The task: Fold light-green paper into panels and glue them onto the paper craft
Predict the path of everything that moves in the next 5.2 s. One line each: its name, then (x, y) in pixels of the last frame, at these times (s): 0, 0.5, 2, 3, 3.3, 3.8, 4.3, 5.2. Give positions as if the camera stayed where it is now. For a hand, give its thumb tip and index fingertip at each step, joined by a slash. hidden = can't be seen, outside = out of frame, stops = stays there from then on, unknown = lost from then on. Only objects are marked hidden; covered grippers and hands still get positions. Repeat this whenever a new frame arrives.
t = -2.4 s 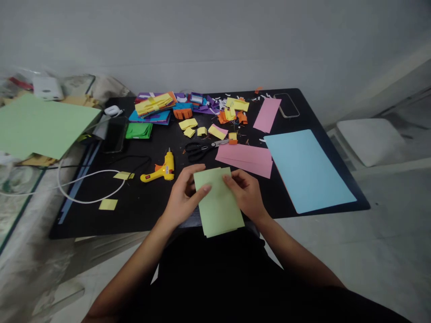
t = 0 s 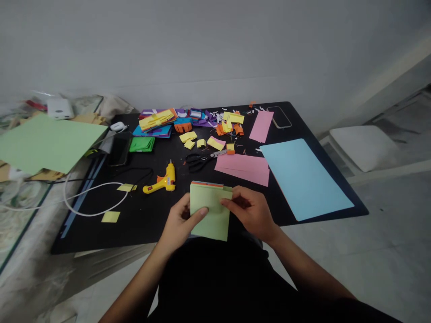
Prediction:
multicolored paper craft with light-green cover panels: (210, 211) (207, 209) (206, 205) (206, 197) stops
left hand: (205, 208)/(204, 194) (207, 201)/(207, 199) (203, 197)/(203, 195) (204, 190)/(207, 190) (203, 190)/(206, 188) (200, 189)/(203, 183) stops
right hand: (220, 199)/(231, 207) (273, 125)/(273, 126) (274, 127)/(283, 117) (217, 177)/(212, 179) (249, 133)/(247, 138) (265, 125)/(268, 124) (273, 125)/(281, 118) (273, 125)/(282, 119)

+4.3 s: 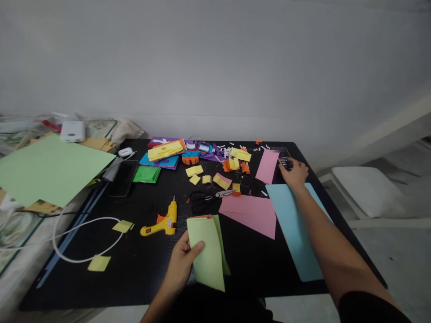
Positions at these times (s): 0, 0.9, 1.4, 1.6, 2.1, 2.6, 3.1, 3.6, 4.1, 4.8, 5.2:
multicolored paper craft with light-green cover panels: (207, 250) (207, 252) (207, 252) (206, 245) (200, 243) (209, 248) (213, 249) (217, 246) stops
left hand: (204, 241)/(205, 226) (203, 241)/(205, 227) (204, 242)/(205, 227) (200, 239)/(203, 228) (199, 248)/(200, 236) (192, 256)/(196, 249) (195, 258)/(203, 250) (196, 254)/(206, 248) (198, 255)/(207, 249) (205, 243)/(203, 247) (204, 241)/(200, 247)
right hand: (280, 165)/(287, 159) (280, 165)/(288, 160) (280, 163)/(288, 157) (253, 183)/(253, 178) (225, 246)/(229, 244) (230, 252)/(227, 255) (233, 254)/(226, 250) (235, 251)/(228, 251) (233, 246)/(229, 248) (217, 243)/(223, 221) (226, 234)/(222, 224)

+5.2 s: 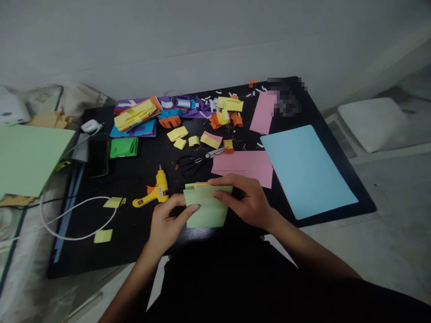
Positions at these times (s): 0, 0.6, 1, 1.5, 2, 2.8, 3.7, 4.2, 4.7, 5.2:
multicolored paper craft with light-green cover panels: (207, 205) (202, 202) (197, 208) (200, 202) (204, 196) (208, 191) (205, 195) (210, 205) stops
left hand: (195, 203)/(192, 209) (187, 193)/(186, 207) (186, 189)/(186, 200) (193, 188)/(193, 195) (196, 184)/(193, 195) (199, 179)/(191, 195) (190, 205)/(185, 194) (199, 202)/(191, 189) (196, 200)/(195, 192) (197, 201)/(198, 188)
right hand: (214, 194)/(207, 184) (206, 194)/(211, 175) (195, 220)/(202, 178) (208, 194)/(203, 180) (205, 196)/(202, 190) (209, 182)/(207, 184) (222, 198)/(225, 188) (224, 203)/(226, 196) (224, 199)/(218, 180) (224, 196)/(219, 184)

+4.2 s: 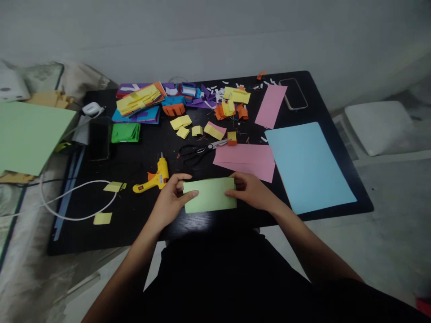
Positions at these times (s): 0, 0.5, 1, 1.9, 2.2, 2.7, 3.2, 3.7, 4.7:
left hand: (199, 191)/(191, 178) (196, 189)/(195, 181) (196, 190)/(198, 178) (193, 202)/(191, 193) (192, 202)/(188, 200) (192, 200)/(191, 190) (197, 195)/(206, 178) (201, 207)/(193, 194) (189, 193)/(194, 186)
right hand: (223, 194)/(226, 187) (224, 190)/(219, 171) (224, 187)/(220, 175) (230, 191)/(225, 189) (228, 190)/(223, 187) (228, 188)/(223, 176) (224, 212)/(222, 214) (224, 205)/(220, 192) (219, 207)/(218, 191)

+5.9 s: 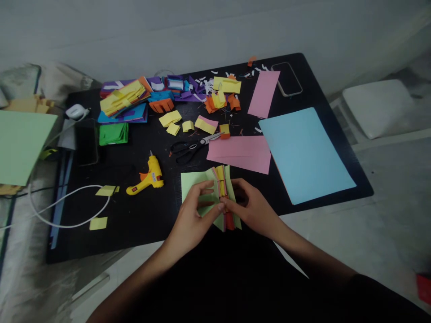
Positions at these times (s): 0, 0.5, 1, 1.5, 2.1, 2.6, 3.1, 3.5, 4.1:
left hand: (223, 202)/(217, 183) (209, 195)/(211, 188) (188, 192)/(181, 179) (218, 208)/(217, 186) (223, 195)/(219, 191) (214, 192)/(208, 186) (206, 190)/(198, 182) (222, 191)/(213, 185) (225, 190)/(217, 193)
right hand: (220, 200)/(222, 188) (222, 199)/(224, 183) (234, 195)/(233, 180) (218, 202)/(225, 181) (225, 196)/(227, 184) (237, 193)/(238, 178) (240, 191)/(241, 175) (228, 196)/(231, 179) (226, 197)/(227, 188)

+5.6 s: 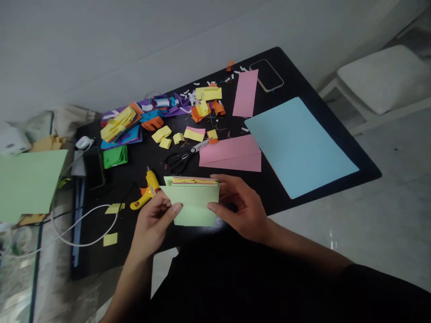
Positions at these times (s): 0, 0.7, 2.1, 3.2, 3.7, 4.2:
multicolored paper craft with light-green cover panels: (193, 199) (196, 203) (205, 199) (194, 200) (195, 197) (192, 193)
left hand: (179, 203)/(177, 204) (176, 208)/(167, 204) (194, 207)/(204, 204) (182, 200)/(184, 196) (183, 199)/(184, 198) (183, 196)/(179, 200)
right hand: (209, 207)/(209, 175) (209, 208)/(212, 187) (211, 205)/(200, 201) (210, 200)/(199, 191) (210, 200)/(202, 183) (209, 191)/(198, 183)

